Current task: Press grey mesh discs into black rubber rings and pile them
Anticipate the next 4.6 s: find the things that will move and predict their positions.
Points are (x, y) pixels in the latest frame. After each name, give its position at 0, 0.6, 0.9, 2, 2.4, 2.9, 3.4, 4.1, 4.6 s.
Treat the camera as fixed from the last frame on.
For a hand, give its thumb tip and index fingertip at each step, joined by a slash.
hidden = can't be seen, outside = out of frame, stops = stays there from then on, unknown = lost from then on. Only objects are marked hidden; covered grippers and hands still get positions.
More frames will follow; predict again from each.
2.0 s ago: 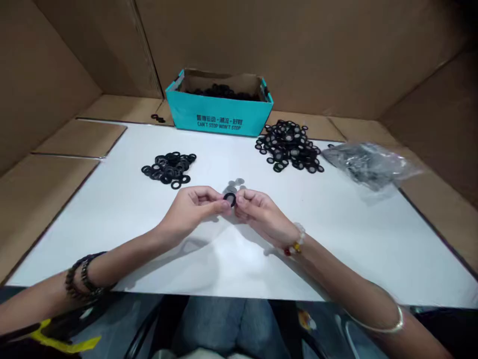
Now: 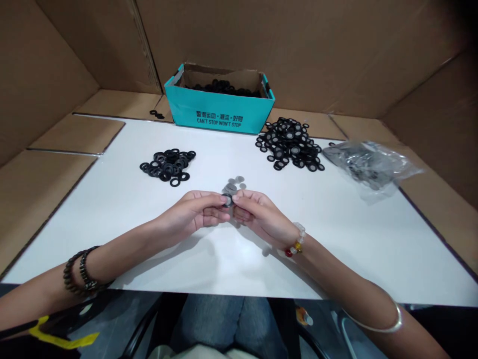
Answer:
left hand: (228, 200)/(230, 206) (233, 210)/(231, 213) (233, 211)/(229, 213) (231, 210)/(227, 210) (234, 211)/(232, 212) (230, 211)/(225, 214) (230, 207)/(224, 198) (231, 205)/(211, 189) (228, 204)/(209, 187)
right hand: (232, 195)/(243, 210) (230, 208)/(233, 212) (230, 209)/(236, 214) (228, 208)/(231, 209) (234, 208)/(235, 210) (227, 209)/(233, 213) (228, 207)/(235, 214) (225, 216)/(229, 206) (231, 215)/(217, 198)

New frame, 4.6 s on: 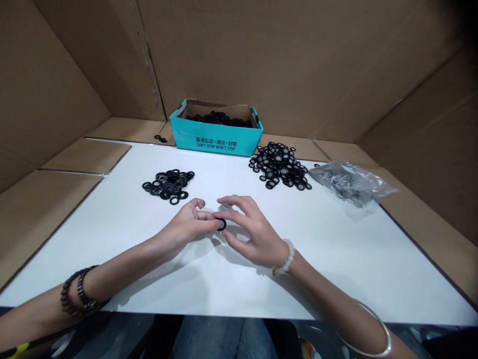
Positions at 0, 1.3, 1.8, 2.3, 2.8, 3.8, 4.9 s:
left hand: (224, 221)/(207, 205) (223, 220)/(205, 204) (222, 220)/(206, 204) (222, 220)/(203, 208) (162, 163)/(162, 169) (137, 161)/(139, 170) (159, 193)/(160, 192)
right hand: (226, 231)/(213, 215) (215, 229)/(221, 220) (219, 228)/(216, 219) (215, 224)/(222, 221) (273, 170)/(273, 166) (249, 190)/(247, 186) (242, 195)/(238, 193)

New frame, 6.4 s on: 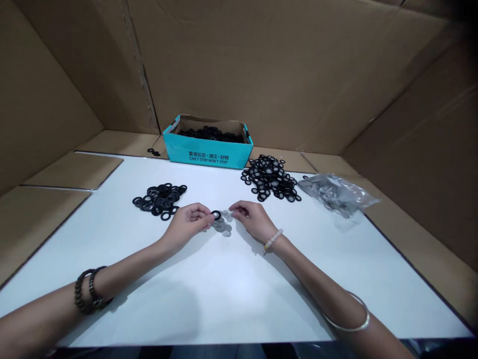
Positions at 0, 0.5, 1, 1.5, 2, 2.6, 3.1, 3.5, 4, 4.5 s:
black rubber ring: (216, 214) (217, 216) (218, 217) (218, 220) (217, 220) (218, 221) (220, 223) (217, 222) (218, 223) (215, 227)
grey mesh disc: (226, 213) (219, 218) (218, 219) (219, 222) (219, 223) (218, 223) (220, 223) (219, 223) (218, 224) hidden
left hand: (216, 216)/(210, 218) (218, 220)/(212, 220) (218, 221)/(212, 221) (219, 225)/(212, 222) (219, 223)/(212, 222) (218, 224)/(213, 224) (219, 225)/(217, 227) (215, 223)/(213, 224) (221, 224)/(216, 225) (222, 230)/(217, 233)
right hand: (233, 214)/(230, 213) (218, 222)/(223, 221) (219, 221)/(224, 219) (219, 223)/(224, 221) (219, 227)/(222, 225) (220, 223)/(218, 221) (218, 220)/(219, 225) (218, 225)/(218, 229) (214, 228)/(225, 230) (221, 226)/(223, 236)

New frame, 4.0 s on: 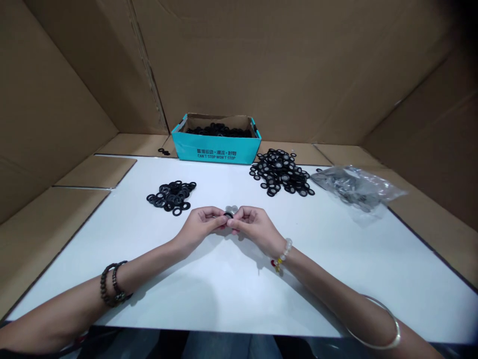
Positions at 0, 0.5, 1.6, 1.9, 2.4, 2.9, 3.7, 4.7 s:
black rubber ring: (228, 217) (225, 221) (226, 221) (227, 221) (231, 220) (226, 224) (225, 225) (267, 192)
left hand: (230, 218)/(226, 219) (232, 224)/(228, 227) (232, 224)/(228, 226) (231, 223)/(226, 225) (230, 223)/(227, 224) (231, 223)/(229, 228) (228, 226)/(225, 226) (174, 199)/(172, 198)
right hand: (224, 222)/(235, 225) (231, 220)/(233, 230) (230, 225)/(237, 238) (231, 220)/(236, 235) (234, 215)/(237, 232) (230, 223)/(235, 238) (223, 233)/(225, 216) (266, 194)/(262, 184)

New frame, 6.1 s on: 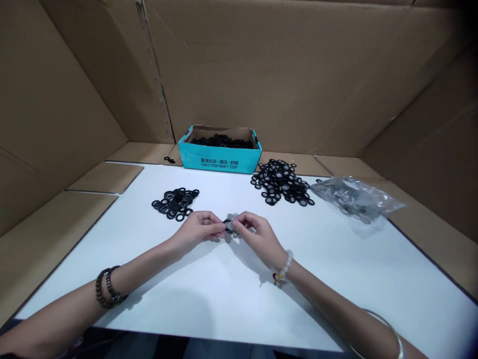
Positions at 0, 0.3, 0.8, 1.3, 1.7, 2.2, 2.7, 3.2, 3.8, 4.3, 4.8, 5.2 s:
right hand: (233, 221)/(233, 228) (234, 223)/(236, 232) (234, 223)/(237, 233) (233, 224)/(236, 233) (238, 223)/(237, 216) (237, 217)/(233, 219) (237, 217)/(233, 222) (236, 217)/(233, 223) (225, 227)/(228, 231) (226, 228)/(228, 230) (226, 228)/(228, 229) (228, 225)/(229, 225)

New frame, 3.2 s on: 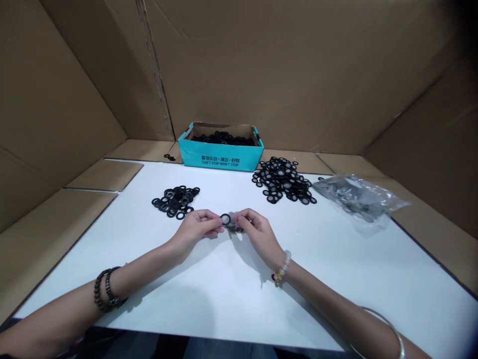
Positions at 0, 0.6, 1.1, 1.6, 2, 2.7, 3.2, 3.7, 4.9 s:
left hand: (225, 219)/(219, 224) (229, 225)/(221, 227) (231, 226)/(225, 226) (229, 224)/(224, 226) (228, 222)/(223, 223) (229, 225)/(223, 227) (231, 228)/(226, 228) (226, 226)/(225, 228) (231, 228)/(227, 229)
right hand: (238, 216)/(234, 221) (227, 225)/(229, 229) (227, 226)/(230, 228) (228, 227)/(229, 227) (229, 224)/(231, 223) (231, 223)/(235, 216) (229, 223)/(230, 228) stops

